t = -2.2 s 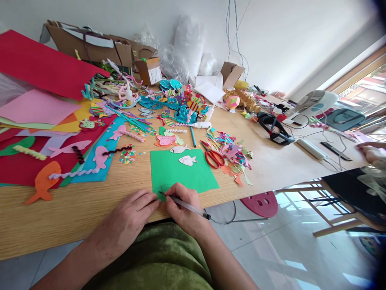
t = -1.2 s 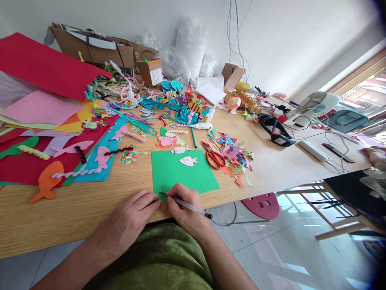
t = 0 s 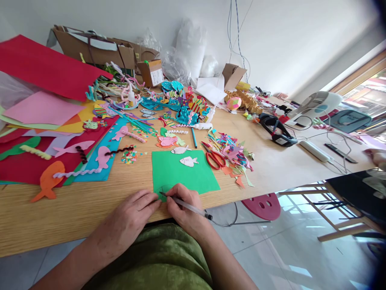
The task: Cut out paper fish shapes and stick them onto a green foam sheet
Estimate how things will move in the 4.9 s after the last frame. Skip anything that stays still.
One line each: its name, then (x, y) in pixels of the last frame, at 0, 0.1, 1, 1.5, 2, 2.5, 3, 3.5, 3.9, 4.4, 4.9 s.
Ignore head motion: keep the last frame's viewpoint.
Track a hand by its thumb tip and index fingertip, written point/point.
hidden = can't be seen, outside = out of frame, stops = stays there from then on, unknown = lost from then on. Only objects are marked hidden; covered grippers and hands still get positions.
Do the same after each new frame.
clear ballpoint pen with black ends: (187, 205) (186, 205) (186, 205) (206, 212) (215, 198) (214, 188) (197, 171) (197, 170) (197, 172) (196, 163) (195, 162)
left hand: (147, 207)/(162, 203) (147, 207)/(162, 203) (149, 207)/(161, 203) (145, 209)/(163, 206) (158, 173)/(169, 171) (175, 147)/(176, 150) (165, 142)/(167, 142) (168, 143)/(170, 143) (161, 132)/(163, 135) (147, 116)/(145, 114) (151, 115)/(151, 112)
right hand: (170, 199)/(167, 201) (170, 199)/(166, 201) (170, 199)/(167, 201) (185, 195)/(182, 196) (201, 183)/(194, 182) (202, 178)/(197, 172) (193, 166)/(189, 165) (193, 163)/(188, 164) (190, 162)/(187, 161) (191, 154)/(188, 153) (189, 151)/(183, 150)

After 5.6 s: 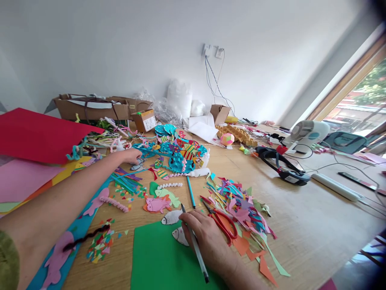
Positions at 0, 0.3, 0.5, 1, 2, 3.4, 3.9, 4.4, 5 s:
clear ballpoint pen with black ends: (195, 242) (195, 241) (195, 241) (194, 240) (194, 242) hidden hidden hidden (195, 274)
gray paper fish template: hidden hidden (140, 158) (140, 156) (141, 155) (177, 260) (176, 267) (169, 276) (155, 273)
left hand: (140, 164)/(140, 160) (141, 163)/(142, 160) (141, 163)/(142, 159) (142, 162)/(143, 158) (143, 158)/(144, 154) (179, 261)/(177, 264) (172, 266)/(178, 267) (163, 271)/(170, 273) (153, 273)/(157, 264)

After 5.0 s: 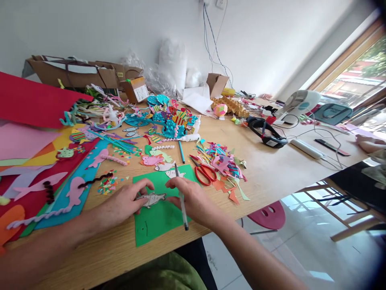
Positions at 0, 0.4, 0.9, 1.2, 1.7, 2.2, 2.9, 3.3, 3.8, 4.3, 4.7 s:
clear ballpoint pen with black ends: (182, 197) (170, 202) (171, 204) (172, 206) (172, 210) (172, 210) (173, 203) (171, 203) (171, 204) (187, 202) (176, 199)
gray paper fish template: (152, 199) (151, 202) (150, 204) (150, 204) (150, 205) (151, 205) (150, 205) (150, 205) (150, 204) (152, 205) (149, 206)
left hand: (151, 198)/(154, 195) (154, 198)/(153, 195) (131, 200)/(142, 206) (129, 201)/(143, 209) (135, 201)/(148, 211) (137, 203)/(148, 213) (139, 198)/(147, 212) (139, 199)/(148, 211) (139, 198)/(148, 211) (147, 200)/(147, 213) (147, 201)/(145, 214)
right hand: (169, 197)/(167, 187) (163, 200)/(158, 198) (162, 200)/(161, 200) (161, 201)/(162, 202) (163, 204)/(161, 205) (163, 205)/(161, 206) (160, 201)/(158, 199) (160, 201)/(158, 199) (160, 200)/(158, 199) (165, 197)/(159, 192) (159, 208)/(158, 210)

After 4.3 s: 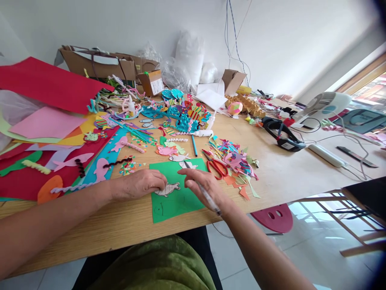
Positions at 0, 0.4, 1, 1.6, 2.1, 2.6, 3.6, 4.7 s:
clear ballpoint pen with black ends: (203, 189) (192, 185) (184, 184) (182, 186) (177, 189) (177, 192) (188, 193) (189, 191)
left hand: (163, 184)/(163, 197) (163, 186)/(161, 197) (162, 188)/(160, 196) (162, 189)/(162, 197) (158, 188)/(157, 196) (155, 186)/(154, 194) (162, 188)/(162, 198) (161, 189)/(162, 199)
right hand: (183, 181)/(175, 178) (176, 192)/(175, 194) (171, 196)/(168, 197) (171, 195)/(166, 198) (163, 195)/(161, 199) (160, 194)/(157, 197) (172, 198)/(169, 200) (175, 197)/(174, 199)

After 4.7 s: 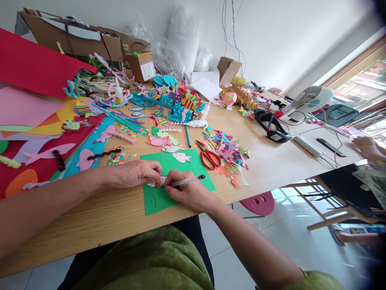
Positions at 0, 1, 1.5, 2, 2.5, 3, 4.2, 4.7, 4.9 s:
clear ballpoint pen with black ends: (183, 182) (182, 182) (181, 182) (184, 177) (188, 174) (188, 173) (192, 176) (193, 173) (193, 173)
left hand: (154, 181)/(155, 191) (157, 179)/(157, 190) (156, 179)/(156, 190) (156, 179)/(156, 190) (158, 180)/(157, 190) (155, 180)/(166, 186) (155, 180)/(168, 184) (156, 180)/(172, 183) (156, 179)/(172, 184)
right hand: (168, 188)/(167, 191) (169, 188)/(167, 190) (167, 188)/(165, 190) (169, 184)/(169, 186) (174, 180)/(174, 182) (173, 180)/(173, 182) (177, 182)/(177, 183) (179, 181)/(180, 181) (178, 180)/(179, 180)

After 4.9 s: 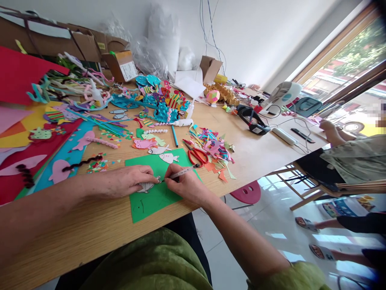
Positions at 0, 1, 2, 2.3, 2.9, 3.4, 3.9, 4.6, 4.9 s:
clear ballpoint pen with black ends: (180, 173) (179, 172) (179, 173) (179, 173) (178, 171) (179, 172) (177, 171) (174, 170) (172, 171)
left hand: (143, 184)/(161, 186) (143, 184)/(160, 185) (143, 184)/(159, 187) (141, 184)/(158, 186) (141, 184)/(159, 186) (139, 185)/(158, 184) (140, 185)/(158, 185) (140, 186)/(155, 187) (139, 183)/(153, 189)

